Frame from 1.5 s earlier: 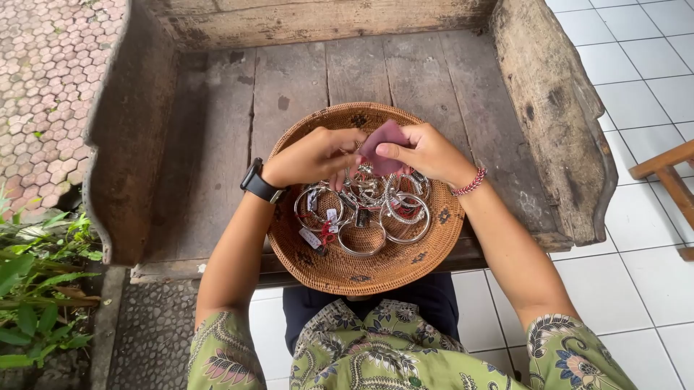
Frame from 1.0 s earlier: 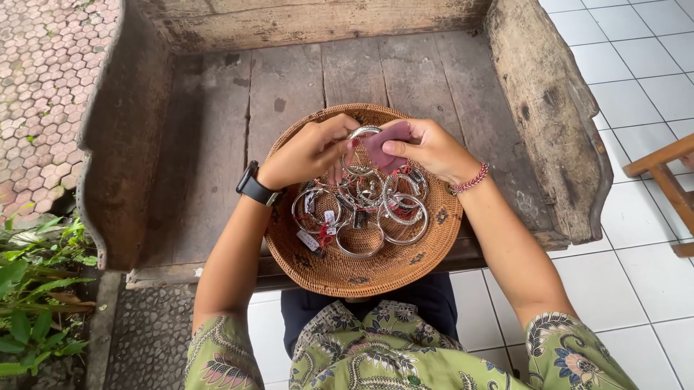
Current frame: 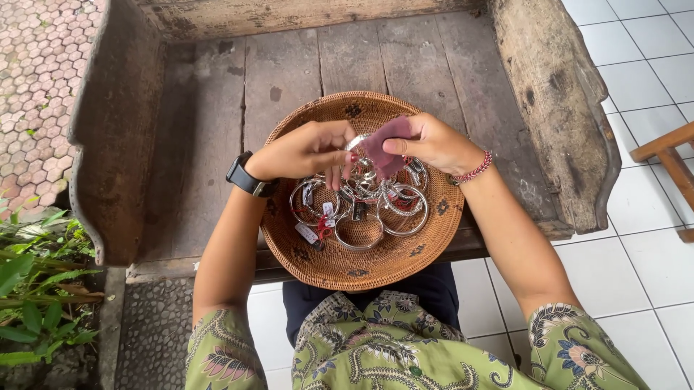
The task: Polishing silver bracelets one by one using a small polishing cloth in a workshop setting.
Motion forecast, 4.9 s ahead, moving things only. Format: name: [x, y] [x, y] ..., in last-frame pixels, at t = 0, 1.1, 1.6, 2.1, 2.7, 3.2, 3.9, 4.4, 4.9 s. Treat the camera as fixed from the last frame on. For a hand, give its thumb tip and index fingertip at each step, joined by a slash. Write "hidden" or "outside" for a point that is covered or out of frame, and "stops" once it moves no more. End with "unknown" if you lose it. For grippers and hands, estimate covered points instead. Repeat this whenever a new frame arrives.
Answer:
purple polishing cloth: [386, 145] [378, 146] [380, 150] [384, 136] [389, 133] [383, 139] [382, 135] [383, 131] [382, 144]
engraved silver bangle: [360, 147] [357, 150] [356, 150] [361, 135] [364, 132] [359, 138] [357, 146] [359, 141] [357, 150]
left hand: [352, 160]/[354, 162] [356, 158]/[362, 150] [357, 160]/[351, 167] [352, 149]/[361, 147] [350, 143]/[362, 139] [350, 147]/[359, 141] [355, 154]/[364, 148] [357, 151]/[367, 142] [354, 158]/[365, 151]
right hand: [378, 150]/[365, 148] [377, 149]/[372, 150] [369, 151]/[361, 160] [376, 136]/[365, 131] [383, 132]/[373, 129] [375, 142]/[365, 139] [377, 131]/[371, 141] [384, 128]/[378, 131] [369, 148]/[371, 154]

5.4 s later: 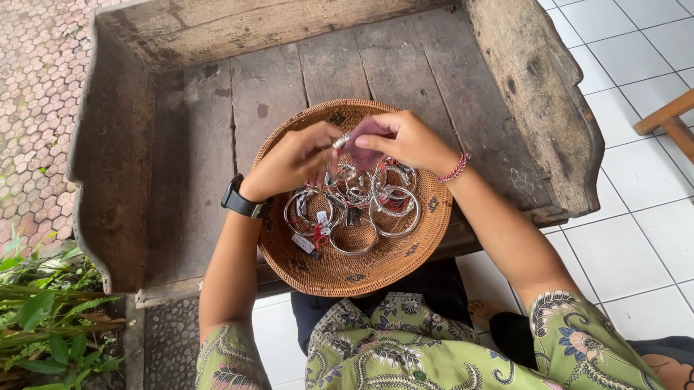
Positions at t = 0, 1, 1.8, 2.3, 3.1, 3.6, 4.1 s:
left hand: [335, 152]/[349, 143] [338, 153]/[345, 140] [338, 153]/[345, 140] [340, 156]/[348, 144] [342, 159]/[353, 158] [340, 157]/[347, 155] [340, 157]/[347, 151]

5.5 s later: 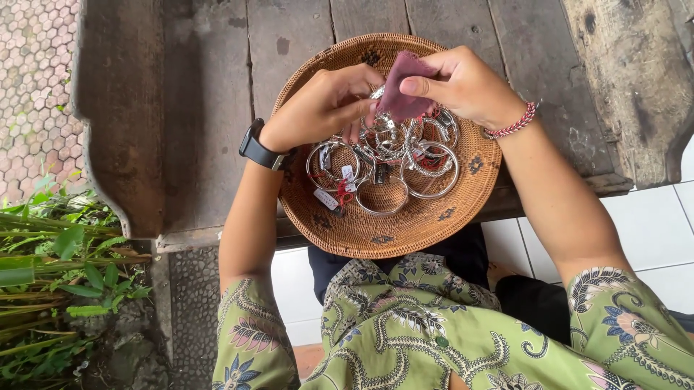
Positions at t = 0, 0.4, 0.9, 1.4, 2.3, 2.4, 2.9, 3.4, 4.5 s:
left hand: [379, 106]/[380, 102] [385, 117]/[379, 119] [372, 94]/[380, 99] [375, 102]/[377, 106] [373, 98]/[391, 86] [373, 98]/[392, 88] [377, 97]/[384, 99] [375, 98]/[379, 102] [379, 104]/[389, 105]
right hand: [399, 88]/[390, 90] [389, 105]/[397, 111] [399, 81]/[392, 83] [398, 92]/[391, 85] [394, 80]/[388, 77] [396, 81]/[390, 76] [398, 84]/[390, 82] [396, 83]/[390, 80] [388, 85]/[392, 99]

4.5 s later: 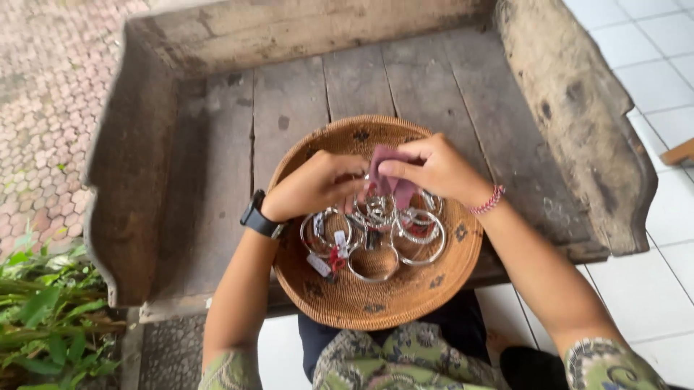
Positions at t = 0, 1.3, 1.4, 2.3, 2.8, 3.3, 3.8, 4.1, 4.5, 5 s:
purple polishing cloth: [393, 173] [397, 176] [406, 182] [403, 197] [399, 191] [394, 188] [394, 175] [404, 177] [400, 169] [394, 171]
engraved silver bangle: [368, 178] [369, 174] [371, 172] [376, 196] [372, 200] [369, 194] [369, 182] [370, 178] stops
left hand: [371, 185]/[379, 186] [365, 179]/[381, 171] [361, 175]/[375, 166] [371, 204]/[366, 209] [366, 208]/[367, 214] [372, 199]/[355, 208] [365, 190]/[363, 202] [363, 183]/[363, 197] [367, 184]/[366, 196] [367, 184]/[368, 195]
right hand: [378, 170]/[382, 180] [387, 168]/[375, 182] [395, 171]/[384, 184] [396, 195]/[387, 206] [396, 189]/[383, 197] [390, 187]/[383, 190] [388, 173]/[380, 178] [396, 168]/[384, 176] [394, 167]/[382, 170] [382, 170]/[372, 176]

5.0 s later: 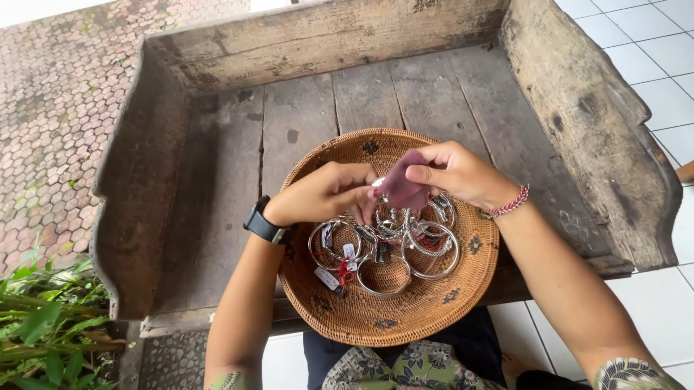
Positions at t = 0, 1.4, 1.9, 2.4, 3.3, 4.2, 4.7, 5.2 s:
purple polishing cloth: [404, 181] [406, 185] [401, 192] [411, 194] [413, 192] [401, 188] [401, 176] [401, 181]
left hand: [377, 193]/[378, 205] [376, 204]/[375, 214] [374, 203]/[369, 212] [376, 204]/[369, 216] [373, 191]/[362, 198] [372, 194]/[365, 201] [370, 183]/[365, 191] [370, 184]/[367, 192]
right hand: [392, 179]/[382, 186] [398, 186]/[388, 189] [400, 194]/[389, 191] [409, 189]/[396, 182] [408, 186]/[391, 181] [395, 187]/[385, 184] [399, 174]/[392, 171] [399, 178]/[395, 173]

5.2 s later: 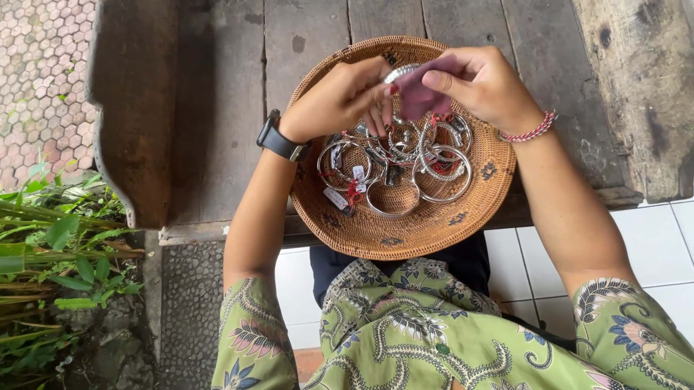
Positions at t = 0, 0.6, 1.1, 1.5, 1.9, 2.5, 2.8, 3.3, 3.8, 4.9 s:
purple polishing cloth: [425, 88] [432, 92] [438, 86] [438, 90] [441, 94] [441, 94] [429, 81] [429, 76] [430, 76] [426, 87]
left hand: [392, 87]/[388, 98] [399, 100]/[402, 109] [396, 87]/[401, 96] [401, 95]/[400, 102] [395, 86]/[398, 93] [394, 86]/[399, 93] [397, 91]/[398, 98] [397, 91]/[402, 94] [395, 91]/[398, 94] [392, 78]/[400, 84]
right hand: [424, 83]/[419, 79] [435, 76]/[418, 84] [441, 68]/[423, 80] [439, 75]/[421, 83] [442, 71]/[430, 82] [438, 79]/[430, 86] [424, 70]/[413, 74] [426, 65]/[415, 65] [426, 63]/[415, 62] [426, 72]/[410, 66]

